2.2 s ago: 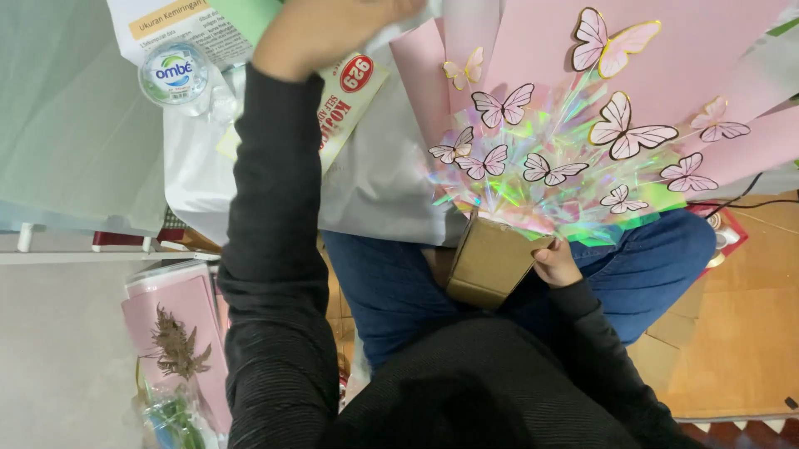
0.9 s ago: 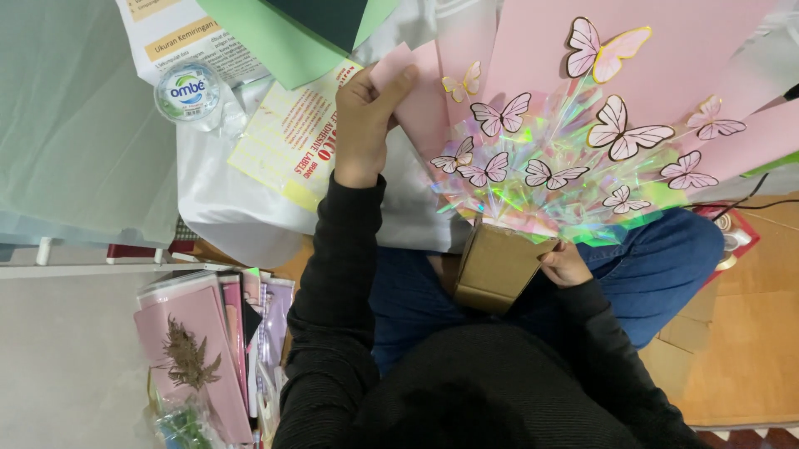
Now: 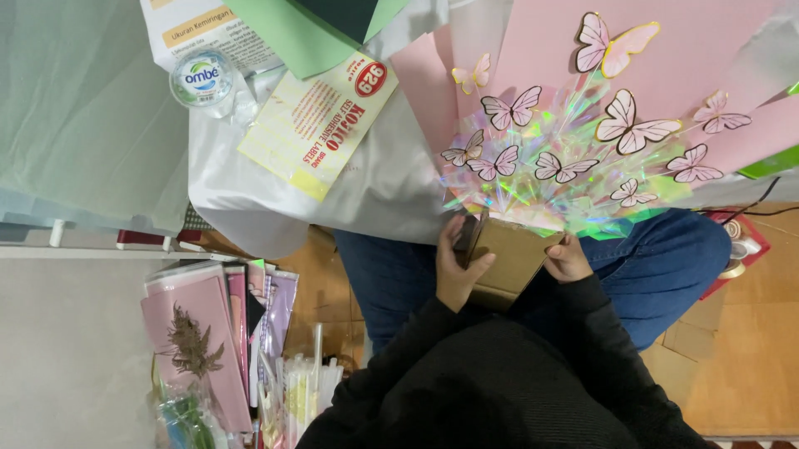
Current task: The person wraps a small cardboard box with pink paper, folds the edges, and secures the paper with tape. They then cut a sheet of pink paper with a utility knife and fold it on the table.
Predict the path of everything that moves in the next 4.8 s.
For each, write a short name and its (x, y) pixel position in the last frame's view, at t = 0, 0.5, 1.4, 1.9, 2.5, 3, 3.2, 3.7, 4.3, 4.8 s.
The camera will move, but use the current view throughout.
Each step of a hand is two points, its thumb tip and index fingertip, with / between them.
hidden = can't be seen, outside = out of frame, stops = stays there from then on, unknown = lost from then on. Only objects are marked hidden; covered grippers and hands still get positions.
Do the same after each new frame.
pink butterfly bouquet with cardboard box base: (558, 156) (563, 156) (552, 168) (516, 172) (515, 162) (533, 175) (542, 177) (526, 167) (546, 176) (568, 206)
left hand: (489, 253)/(453, 218) (508, 266)/(498, 218) (518, 256)/(504, 213) (524, 249)/(500, 227) (523, 254)/(495, 214) (530, 262)/(500, 235) (531, 264)/(495, 233) (518, 253)/(500, 217) (534, 263)/(508, 234) (525, 267)/(533, 230)
right hand: (540, 252)/(539, 214) (543, 252)/(545, 210) (549, 258)/(540, 242) (535, 280)/(557, 259) (558, 284)/(588, 269) (542, 272)/(576, 244) (543, 267)/(574, 238) (537, 270)/(589, 245) (553, 264)/(579, 235) (587, 226)/(574, 205)

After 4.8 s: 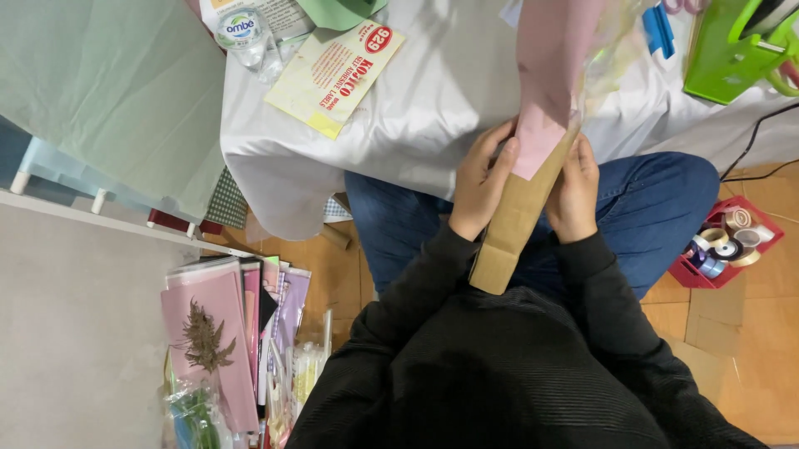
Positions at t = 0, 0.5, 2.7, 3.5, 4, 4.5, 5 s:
pink butterfly bouquet with cardboard box base: (549, 106) (564, 105) (552, 96) (547, 88) (515, 70) (513, 62) (497, 58)
left hand: (510, 141)/(517, 117) (519, 145)/(484, 122) (539, 176)/(507, 132) (523, 181)/(502, 134) (517, 141)/(485, 103) (519, 128)/(486, 100) (524, 119)/(480, 97)

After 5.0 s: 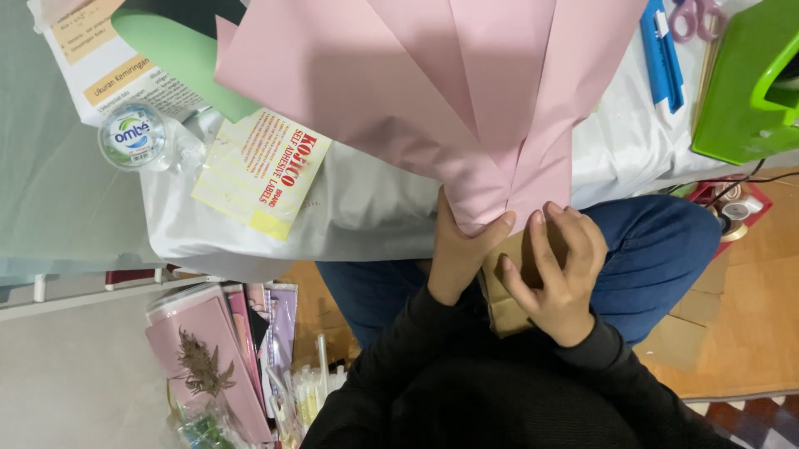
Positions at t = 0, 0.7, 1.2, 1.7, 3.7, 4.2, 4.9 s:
pink butterfly bouquet with cardboard box base: (481, 131) (619, 136) (550, 135) (550, 149) (550, 150) (551, 153) (558, 153)
left hand: (518, 215)/(463, 165) (581, 308)/(564, 239) (387, 97)/(372, 62) (389, 72)/(393, 83) unknown
right hand: (504, 252)/(531, 215) (548, 256)/(607, 195) (543, 265)/(546, 215) (539, 277)/(537, 235) (532, 284)/(533, 235) stops

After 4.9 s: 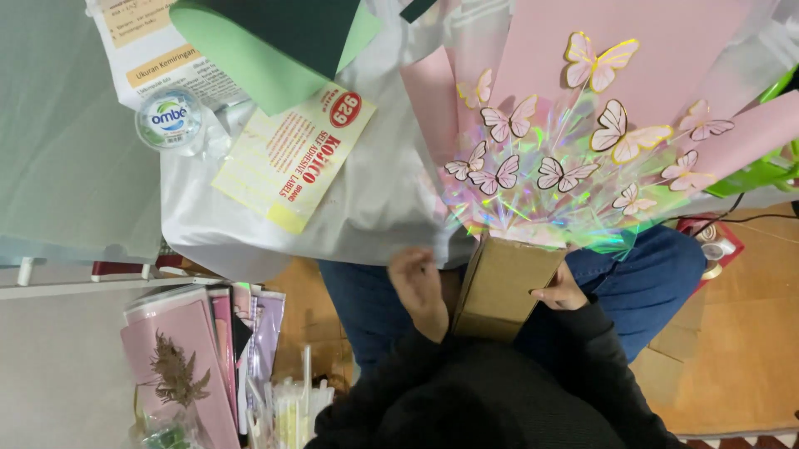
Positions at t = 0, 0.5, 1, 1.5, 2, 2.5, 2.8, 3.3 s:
left hand: (424, 271)/(422, 254) (499, 273)/(470, 236) (498, 272)/(470, 238) (498, 270)/(472, 234) (504, 278)/(486, 237) (513, 278)/(498, 232) (514, 280)/(493, 229) (512, 278)/(491, 231)
right hand: (526, 296)/(530, 242) (523, 297)/(526, 249) (516, 295)/(522, 250) (517, 293)/(521, 246) (517, 297)/(521, 248) (532, 286)/(522, 247) (557, 254)/(524, 238) (547, 264)/(525, 236)

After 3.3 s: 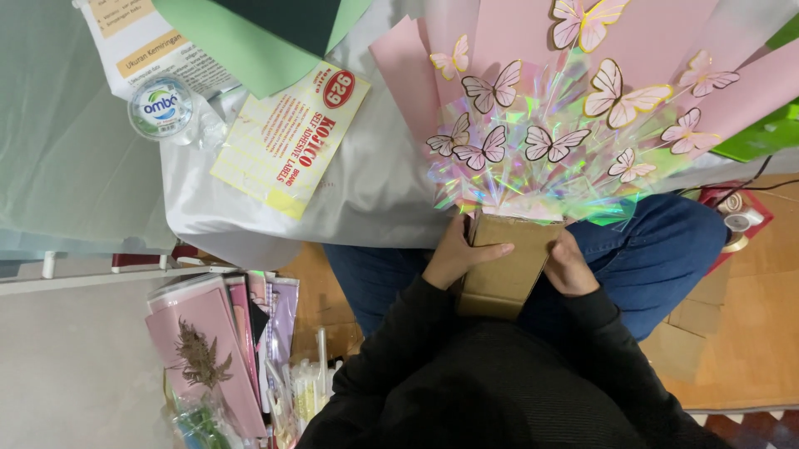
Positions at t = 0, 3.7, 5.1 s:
pink butterfly bouquet with cardboard box base: (544, 140) (543, 142) (517, 145)
left hand: (512, 255)/(492, 208) (432, 24)/(394, 12) (535, 260)/(475, 201)
right hand: (549, 240)/(527, 213) (524, 257)/(521, 226) (517, 298)/(549, 231)

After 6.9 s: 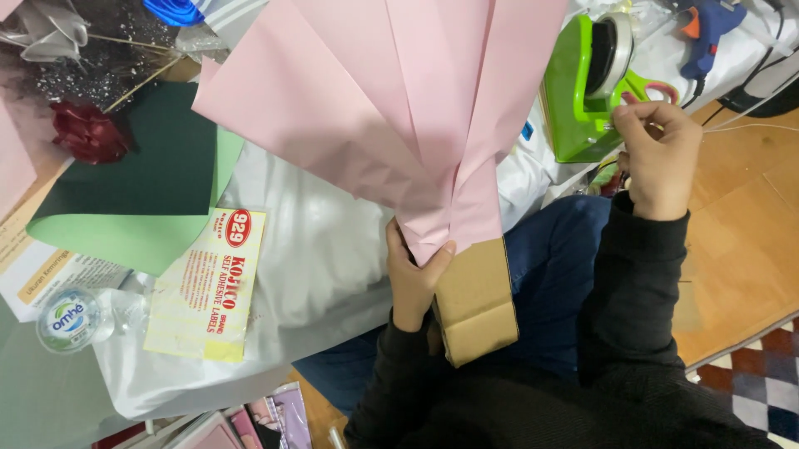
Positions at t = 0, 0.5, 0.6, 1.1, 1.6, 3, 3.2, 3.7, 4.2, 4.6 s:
pink butterfly bouquet with cardboard box base: (437, 152) (437, 155) (438, 156) (439, 154) (436, 153) (425, 175) (425, 175) (429, 175) stops
piece of clear tape: (618, 110) (624, 116) (623, 117) (620, 145) (598, 165) (453, 249) (451, 253) (452, 242) stops
right hand: (619, 104)/(620, 120) (636, 103)/(632, 121) (638, 105)/(635, 129) (627, 146)/(632, 172) (615, 150)/(616, 167) (466, 262)/(461, 259) (466, 266)/(465, 270) (457, 241)/(464, 233) (454, 234)/(465, 229) (461, 238)/(471, 231)

